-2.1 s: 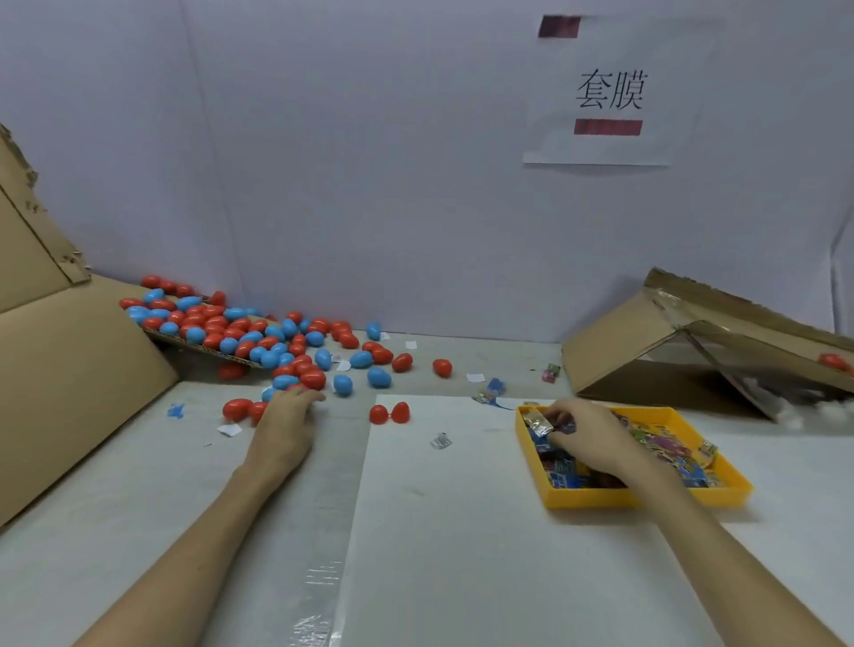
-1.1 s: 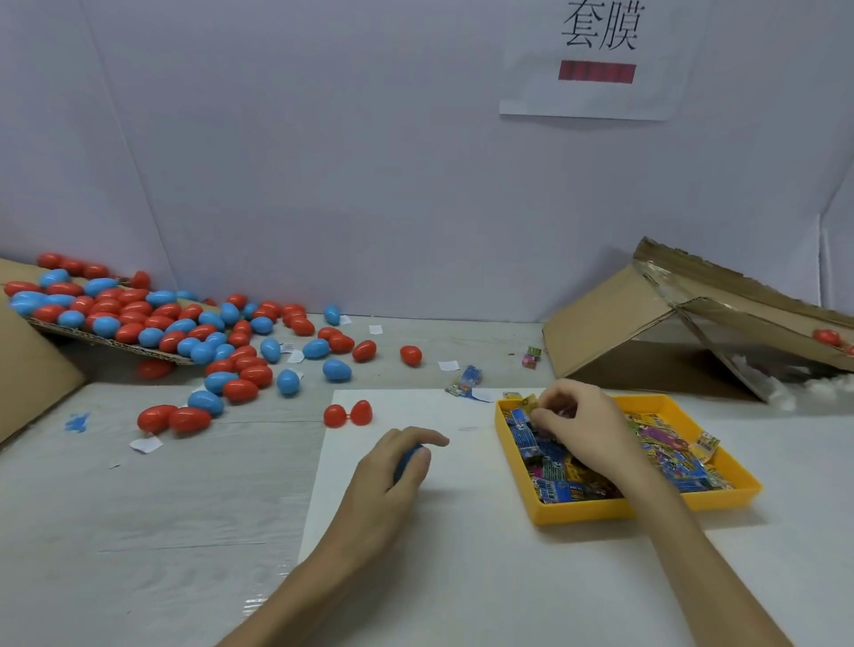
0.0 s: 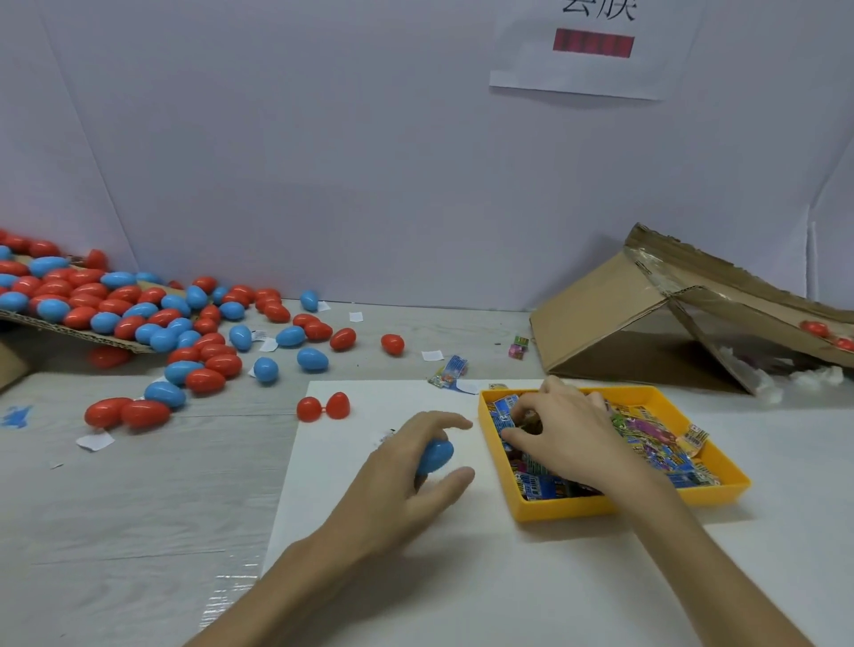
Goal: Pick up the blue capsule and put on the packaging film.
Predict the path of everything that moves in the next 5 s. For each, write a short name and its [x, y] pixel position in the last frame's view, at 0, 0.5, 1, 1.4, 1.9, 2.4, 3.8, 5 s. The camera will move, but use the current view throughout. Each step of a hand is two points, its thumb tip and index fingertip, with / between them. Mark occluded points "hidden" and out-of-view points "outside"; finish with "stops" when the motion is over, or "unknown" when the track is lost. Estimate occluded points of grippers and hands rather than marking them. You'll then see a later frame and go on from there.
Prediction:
blue plastic capsule: [435, 456] [414, 447] [397, 440] [359, 459] [344, 488] [345, 489] [353, 499] [350, 506]
yellow tray of packaging films: [611, 451] [608, 443] [513, 402] stops
folded stack of packaging films: hidden hidden [468, 376] [405, 459] [386, 495] [389, 498] [402, 511] [406, 523]
left hand: [473, 468]/[477, 425] [505, 508]/[497, 488] [427, 437]/[422, 421] [409, 498]/[405, 437] [387, 506]/[388, 474] [390, 508]/[388, 476] [401, 525]/[397, 489] [402, 538]/[415, 466]
right hand: [492, 419]/[502, 413] [491, 422]/[488, 415] [448, 364]/[454, 349] [417, 446]/[419, 436] [413, 500]/[394, 494] [420, 499]/[410, 505] [402, 502]/[413, 502] [402, 478]/[432, 497]

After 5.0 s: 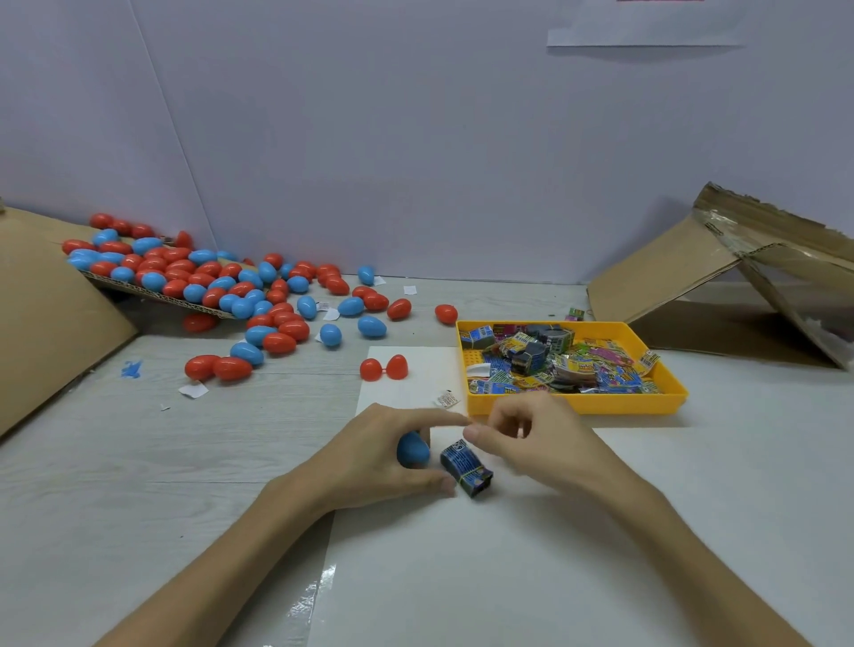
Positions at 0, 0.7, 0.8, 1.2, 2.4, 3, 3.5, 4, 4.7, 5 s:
blue plastic capsule: [414, 450] [411, 441] [409, 441] [413, 428] [401, 413] [417, 397] [451, 380] [459, 382] stops
folded stack of packaging films: [466, 468] [454, 453] [451, 451] [442, 453] stops
blue printed film sleeve: hidden [485, 445] [491, 432] [481, 462] [450, 407] [463, 398] [482, 369] [487, 370] [480, 375] [479, 378]
left hand: [462, 480]/[473, 418] [460, 467]/[438, 441] [456, 463]/[433, 440] [470, 436]/[459, 435] [438, 404]/[432, 420] [459, 392]/[455, 401] [452, 382]/[468, 353] [458, 371]/[465, 359] [454, 371]/[463, 357] [458, 374]/[467, 364]
right hand: [462, 427]/[490, 447] [490, 440]/[507, 451] [500, 425]/[515, 434] [471, 445]/[467, 436] [462, 402]/[461, 403] [468, 394]/[467, 394] [497, 378]/[487, 351] [498, 377]/[488, 347] [495, 382]/[492, 341] [493, 383]/[491, 344]

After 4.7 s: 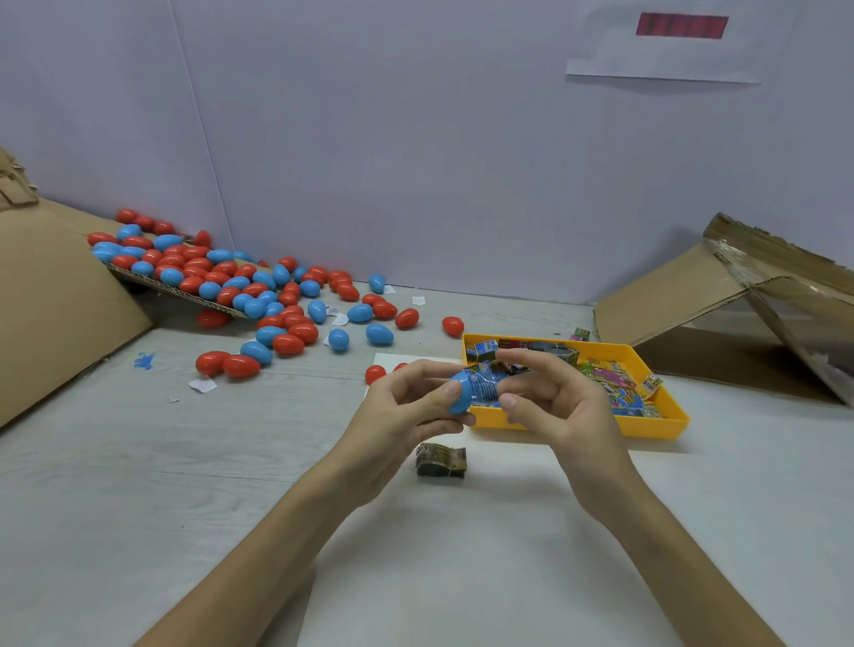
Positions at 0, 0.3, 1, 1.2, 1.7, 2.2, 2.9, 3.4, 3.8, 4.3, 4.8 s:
right hand: [498, 395]/[497, 355] [495, 396]/[496, 357] [492, 399]/[492, 365] [492, 400]/[492, 365] [486, 404]/[486, 372] [478, 407]/[483, 367] [477, 401]/[487, 382] [486, 394]/[494, 394] [481, 398]/[480, 398] [481, 400]/[478, 399] [485, 398]/[476, 378]

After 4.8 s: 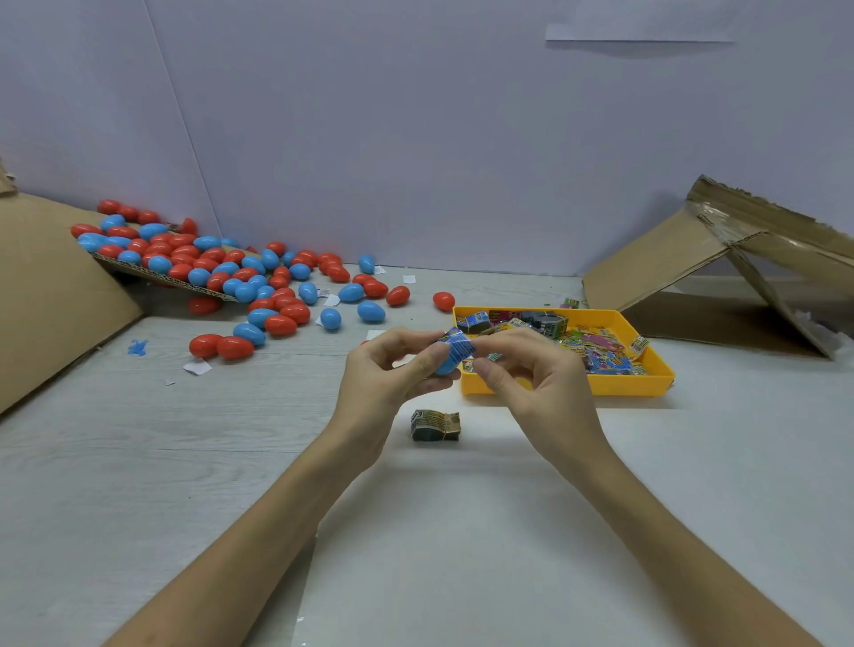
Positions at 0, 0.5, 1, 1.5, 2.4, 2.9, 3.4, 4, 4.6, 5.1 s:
blue plastic capsule: [452, 354] [451, 351] [463, 349] [462, 346] [460, 349] [460, 349] [458, 347] [463, 350] [459, 352] [606, 248]
blue printed film sleeve: [458, 347] [452, 342] [461, 338] [460, 337] [460, 348] [459, 346] [462, 349] [462, 347] [463, 354] [606, 250]
left hand: [447, 343]/[449, 335] [438, 338]/[453, 336] [450, 344]/[469, 337] [447, 343]/[465, 338] [455, 343]/[477, 335] [448, 342]/[467, 337] [451, 352]/[462, 342] [454, 347]/[473, 338] [461, 340]/[468, 340] [452, 434]/[465, 395]
right hand: [474, 359]/[465, 340] [449, 379]/[470, 315] [467, 373]/[480, 338] [468, 364]/[481, 324] [469, 366]/[469, 326] [474, 363]/[477, 328] [474, 367]/[477, 333] [466, 368]/[472, 323] [455, 372]/[460, 327] [607, 262]/[581, 263]

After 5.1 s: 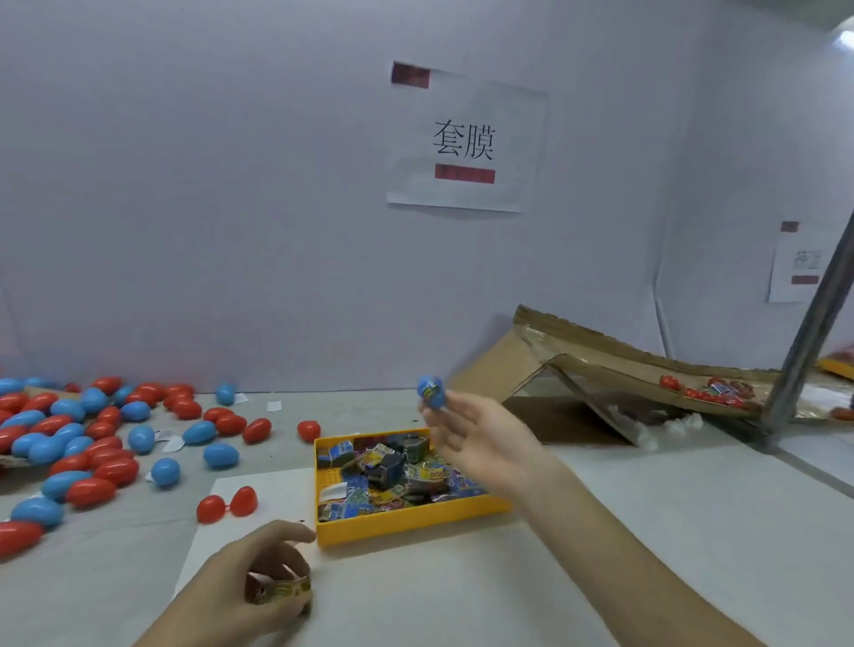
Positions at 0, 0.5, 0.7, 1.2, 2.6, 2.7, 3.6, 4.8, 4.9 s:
blue plastic capsule: [431, 391] [649, 364] hidden hidden hidden hidden hidden hidden hidden
blue printed film sleeve: [431, 392] [649, 364] hidden hidden hidden hidden hidden hidden hidden
yellow printed film sleeve: hidden hidden hidden hidden hidden [261, 586] [304, 535] [313, 538] [317, 535]
left hand: [303, 606]/[319, 550] [305, 607]/[312, 548] [303, 595]/[308, 538] [296, 599]/[307, 538] [286, 595]/[309, 554] [303, 589]/[311, 557] [293, 541]/[297, 533] [206, 493]/[191, 466] [199, 467]/[193, 439]
right hand: [443, 394]/[424, 393] [353, 482]/[335, 489] [313, 538]/[293, 537] [314, 588]/[306, 582] [266, 599]/[257, 602] [279, 565]/[270, 573] [303, 522]/[310, 530] [311, 535]/[309, 541] [315, 532]/[309, 530]

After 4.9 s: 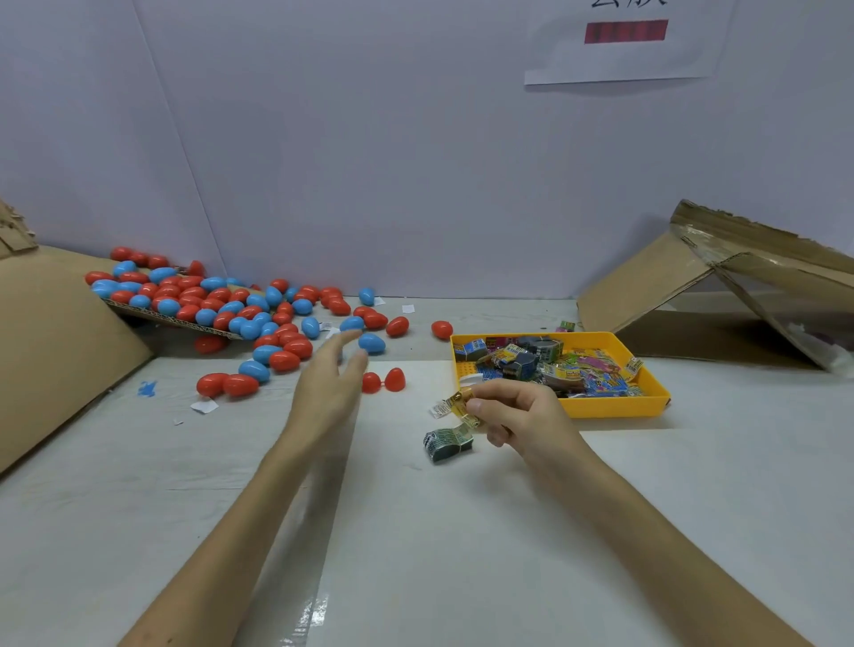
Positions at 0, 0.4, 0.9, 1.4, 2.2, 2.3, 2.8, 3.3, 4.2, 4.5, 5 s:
blue plastic capsule: [371, 344] [380, 341] [425, 345] [440, 379] [445, 388] [446, 389] [450, 388] [449, 390] stops
yellow printed film sleeve: [467, 407] [471, 388] [479, 365] [473, 375] [475, 385] [475, 385] [472, 376] [471, 385] [475, 387] stops
left hand: [363, 345]/[355, 324] [372, 349]/[388, 329] [423, 332]/[421, 321] [426, 355]/[445, 364] [436, 360]/[449, 375] [440, 365]/[450, 378] [439, 367]/[455, 369] [442, 366]/[451, 373] [449, 371]/[450, 375] [453, 372]/[452, 379] [459, 375]/[452, 382]
right hand: [464, 405]/[461, 401] [481, 391]/[467, 379] [494, 372]/[477, 349] [498, 375]/[471, 357] [480, 382]/[468, 371] [482, 383]/[472, 377] [479, 389]/[481, 366] [472, 395]/[477, 368] stops

